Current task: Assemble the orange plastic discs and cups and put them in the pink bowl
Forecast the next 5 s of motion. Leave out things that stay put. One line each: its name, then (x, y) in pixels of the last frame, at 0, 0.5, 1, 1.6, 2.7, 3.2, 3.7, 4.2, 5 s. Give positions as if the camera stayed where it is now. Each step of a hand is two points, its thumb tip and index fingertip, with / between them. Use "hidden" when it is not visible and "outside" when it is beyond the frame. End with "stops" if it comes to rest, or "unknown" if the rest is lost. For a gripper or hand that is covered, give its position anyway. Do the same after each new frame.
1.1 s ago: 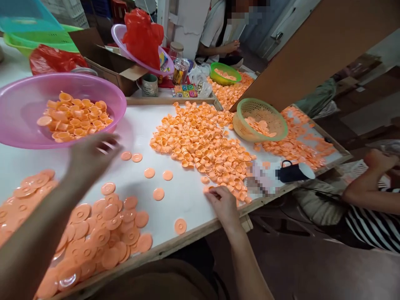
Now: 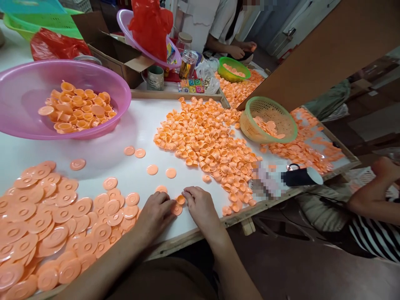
small orange plastic cup: hidden hidden (196, 196) (196, 196) (189, 192) (185, 194) (184, 203) (185, 207) (177, 205)
bunch of orange plastic discs: (118, 209) (118, 209) (118, 209) (118, 209) (153, 194) (155, 195) (150, 196) (151, 194) (151, 187)
orange plastic disc: hidden hidden hidden hidden hidden hidden (172, 214) (169, 216) (174, 206)
left hand: (173, 210)/(176, 206) (173, 210)/(176, 206) (174, 207)/(178, 207) (172, 206)/(175, 210) (165, 215)/(162, 180) (171, 232)/(176, 198) (165, 240)/(168, 209) (168, 219)/(170, 221) (170, 203)/(174, 209)
right hand: (184, 193)/(181, 193) (184, 195)/(182, 199) (180, 204)/(180, 209) (174, 204)/(176, 210) (190, 192)/(187, 187) (189, 192)/(186, 190) (188, 201)/(186, 203) (186, 205)/(187, 209) (181, 204)/(181, 209)

